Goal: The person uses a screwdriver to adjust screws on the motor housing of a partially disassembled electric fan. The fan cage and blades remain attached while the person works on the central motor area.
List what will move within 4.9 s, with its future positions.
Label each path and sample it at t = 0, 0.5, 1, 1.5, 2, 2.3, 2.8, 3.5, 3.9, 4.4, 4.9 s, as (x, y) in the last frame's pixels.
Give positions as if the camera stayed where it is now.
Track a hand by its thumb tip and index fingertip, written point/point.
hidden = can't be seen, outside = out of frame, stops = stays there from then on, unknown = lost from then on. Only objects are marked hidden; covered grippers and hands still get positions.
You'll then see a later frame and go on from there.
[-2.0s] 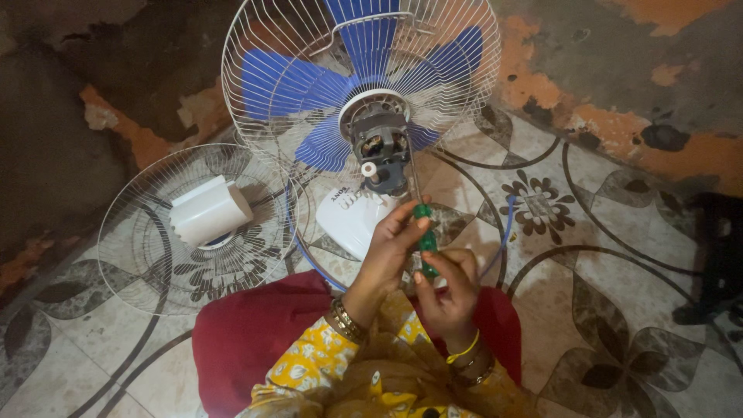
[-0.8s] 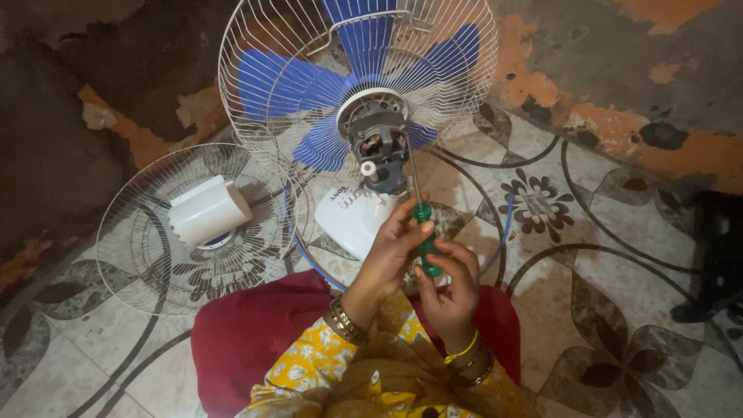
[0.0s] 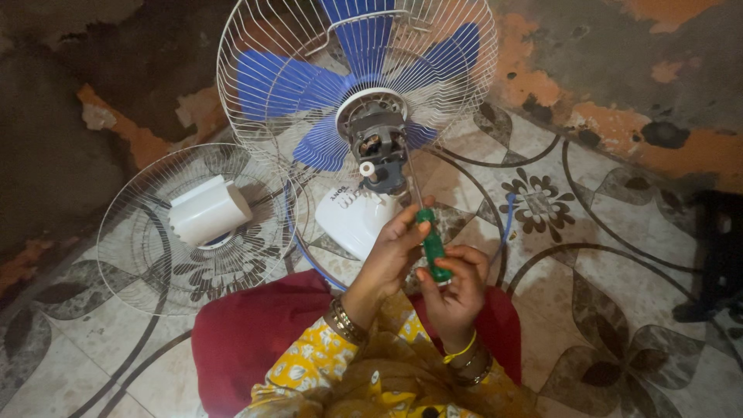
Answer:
green-handled screwdriver: (425, 216) (425, 214) (425, 213) (417, 211) (421, 210) (423, 208) (433, 203) (438, 201) (428, 189) (430, 174) (412, 189)
left hand: (428, 225)/(434, 202) (429, 223)/(434, 198) (426, 223)/(432, 198) (418, 214)/(428, 195) (419, 212)/(430, 191) (429, 213)/(435, 191) (434, 226)/(429, 192) (438, 210)/(439, 192) (440, 175)/(441, 175) (439, 165)/(438, 162) (412, 193)/(415, 186)
right hand: (418, 271)/(439, 260) (416, 268)/(437, 258) (415, 265)/(439, 253) (418, 268)/(416, 261) (415, 269)/(446, 248) (424, 268)/(444, 253) (440, 263)/(465, 247) (449, 256)/(460, 240) (445, 239)/(446, 220) (445, 219)/(457, 204) (412, 241)/(429, 224)

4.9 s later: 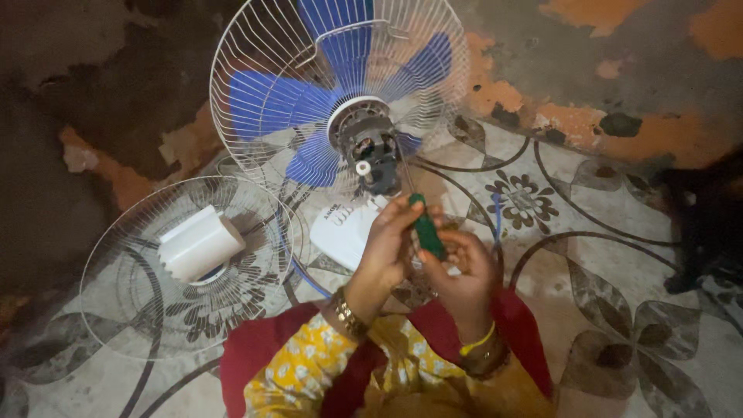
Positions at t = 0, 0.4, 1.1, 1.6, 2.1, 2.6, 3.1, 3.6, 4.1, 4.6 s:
green-handled screwdriver: (417, 203) (409, 218) (393, 220) (405, 226) (405, 224) (401, 225) (405, 222) (415, 219) (423, 216) (421, 215)
left hand: (417, 208)/(418, 201) (406, 217)/(414, 210) (387, 213)/(402, 211) (405, 223)/(419, 217) (403, 226)/(417, 210) (402, 227)/(414, 211) (402, 226)/(413, 210) (420, 236)/(419, 217) (418, 239)/(426, 212) (420, 243)/(422, 210)
right hand: (424, 253)/(439, 234) (398, 278)/(425, 257) (383, 301)/(404, 264) (385, 294)/(407, 261) (387, 291)/(407, 258) (385, 292)/(407, 260) (394, 291)/(420, 258) (419, 280)/(430, 266) (427, 275)/(443, 259) (426, 282)/(439, 267)

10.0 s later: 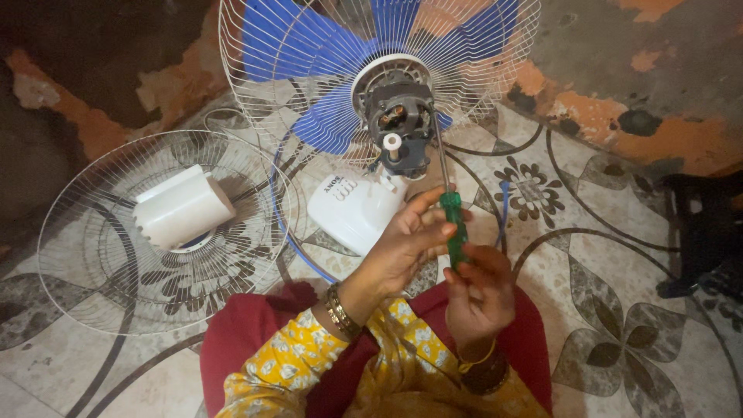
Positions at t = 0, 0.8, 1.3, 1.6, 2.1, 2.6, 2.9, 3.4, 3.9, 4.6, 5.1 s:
right hand: (448, 267)/(463, 264) (440, 273)/(462, 259) (456, 272)/(460, 258) (460, 272)/(455, 260) (453, 276)/(481, 262) (442, 271)/(454, 258) (455, 269)/(485, 253) (447, 269)/(471, 251) (446, 270)/(478, 249) (444, 266)/(466, 257) (448, 266)/(471, 255)

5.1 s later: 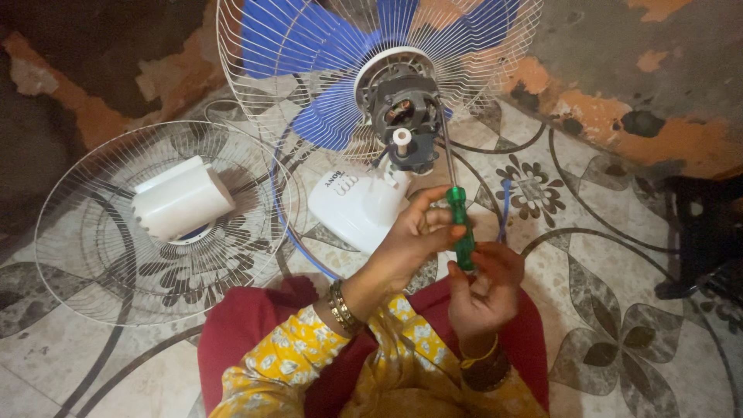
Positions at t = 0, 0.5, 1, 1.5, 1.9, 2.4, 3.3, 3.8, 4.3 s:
right hand: (450, 264)/(474, 254) (458, 262)/(488, 247) (456, 264)/(482, 254) (454, 263)/(481, 250) (442, 265)/(473, 251) (446, 263)/(471, 251) (456, 266)/(455, 260) (450, 264)/(479, 252) (448, 262)/(478, 250)

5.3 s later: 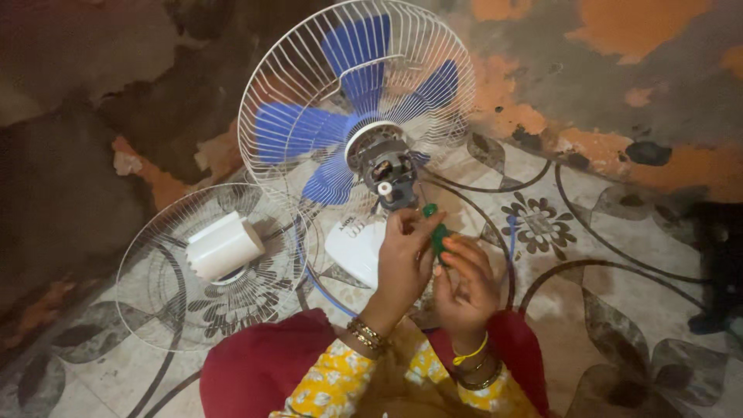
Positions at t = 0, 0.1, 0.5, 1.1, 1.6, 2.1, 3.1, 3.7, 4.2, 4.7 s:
green-handled screwdriver: (431, 212) (431, 213) (437, 223) (437, 221) (440, 226) (439, 225) stops
right hand: (440, 263)/(447, 254) (440, 265)/(448, 255) (438, 266)/(466, 245) (447, 261)/(469, 246) (455, 267)/(468, 253) (445, 263)/(471, 247) (452, 260)/(461, 241) (454, 260)/(468, 242) (446, 271)/(471, 257) (448, 267)/(470, 254)

